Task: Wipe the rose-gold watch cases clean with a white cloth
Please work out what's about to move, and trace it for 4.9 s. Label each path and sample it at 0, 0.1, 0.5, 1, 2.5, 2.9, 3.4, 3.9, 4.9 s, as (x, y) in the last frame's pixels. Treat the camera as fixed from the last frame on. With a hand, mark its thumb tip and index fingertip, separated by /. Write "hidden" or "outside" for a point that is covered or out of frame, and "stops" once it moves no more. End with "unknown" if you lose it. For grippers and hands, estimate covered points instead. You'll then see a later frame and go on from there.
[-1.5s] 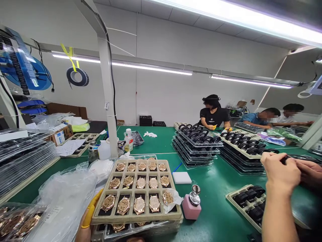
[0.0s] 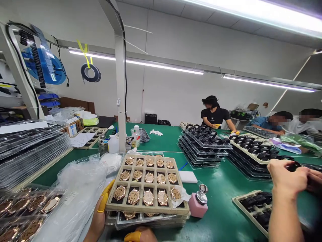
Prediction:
right hand: (166, 196)/(155, 214) (159, 203)/(153, 219) (132, 233)/outside outside outside (130, 240)/outside (177, 220)/(173, 228) (138, 240)/outside outside

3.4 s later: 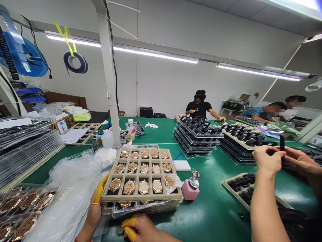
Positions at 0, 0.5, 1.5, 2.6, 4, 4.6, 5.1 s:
right hand: (170, 205)/(167, 212) (133, 225)/(132, 229) (127, 228)/(120, 235) (143, 218)/(138, 209) (206, 184)/(199, 176) (182, 199)/(176, 190) (178, 182)/(177, 180)

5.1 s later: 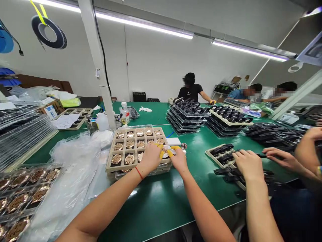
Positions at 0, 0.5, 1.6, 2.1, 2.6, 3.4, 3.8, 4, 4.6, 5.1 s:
rose-gold watch case: hidden hidden (149, 143) hidden hidden (158, 118) (156, 154) (149, 153) (152, 149) hidden
white cloth: (168, 151) (183, 158) (182, 151) (181, 152) (181, 151) (189, 150) (165, 146) (157, 153) (162, 149) (160, 149)
left hand: (165, 151)/(164, 150) (167, 152)/(165, 151) (153, 145)/(151, 150) unknown
right hand: (169, 152)/(169, 150) (190, 149)/(189, 149) (185, 156)/(183, 154) (181, 158)/(178, 155) (184, 144)/(181, 145) (195, 145)/(193, 146) (162, 149)/(161, 144) (154, 156)/(151, 148) (159, 150)/(154, 145) (156, 144)/(155, 148)

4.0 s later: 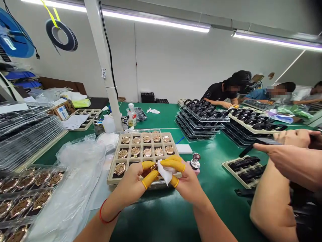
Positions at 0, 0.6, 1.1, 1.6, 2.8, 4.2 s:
rose-gold watch case: (155, 169) (159, 164) hidden hidden (160, 169) (165, 170)
white cloth: (166, 172) (172, 168) (170, 165) (163, 172) (169, 166) (182, 155)
left hand: (161, 175)/(166, 171) (157, 168)/(161, 165) (161, 172)/(164, 173) (159, 173)/(156, 181) (164, 176)/(159, 179) (164, 173)/(167, 170)
right hand: (163, 174)/(159, 165) (169, 168)/(163, 159) (166, 159)/(163, 162) (162, 173)/(158, 172) (163, 171)/(158, 164) (177, 151)/(174, 149)

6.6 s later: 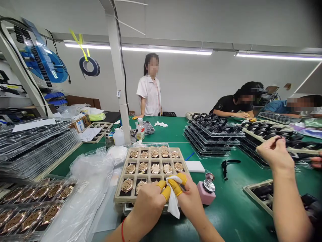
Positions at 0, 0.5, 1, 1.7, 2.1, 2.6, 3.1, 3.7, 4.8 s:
white cloth: (174, 198) (173, 196) (172, 192) (168, 205) (171, 214) (164, 202) (182, 212) (176, 192) (177, 193)
left hand: (164, 189)/(163, 199) (165, 188)/(167, 188) (163, 186)/(166, 186) (165, 191)/(162, 193) (168, 202)/(168, 202) (164, 192)/(165, 185) (173, 200)/(169, 206) (169, 192)/(170, 189) (169, 187)/(172, 186)
right hand: (170, 180)/(169, 185) (167, 189)/(168, 192) (167, 192)/(166, 193) (158, 197)/(165, 193) (164, 210)/(169, 201) (168, 195)/(164, 187) (168, 182)/(166, 190) (169, 186)/(169, 178) (179, 176)/(171, 175)

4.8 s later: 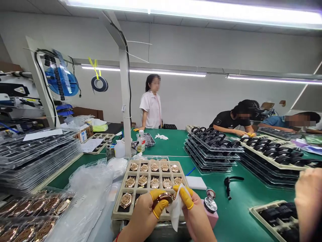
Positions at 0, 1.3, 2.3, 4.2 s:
rose-gold watch case: (166, 197) (165, 196) (163, 205) hidden
white cloth: (177, 207) (178, 198) (173, 210) hidden
left hand: (169, 201)/(172, 200) (162, 202)/(165, 199) (160, 203)/(165, 207) (155, 198)/(156, 213)
right hand: (178, 189)/(170, 189) (172, 203)/(168, 191) (163, 212)/(166, 204) unknown

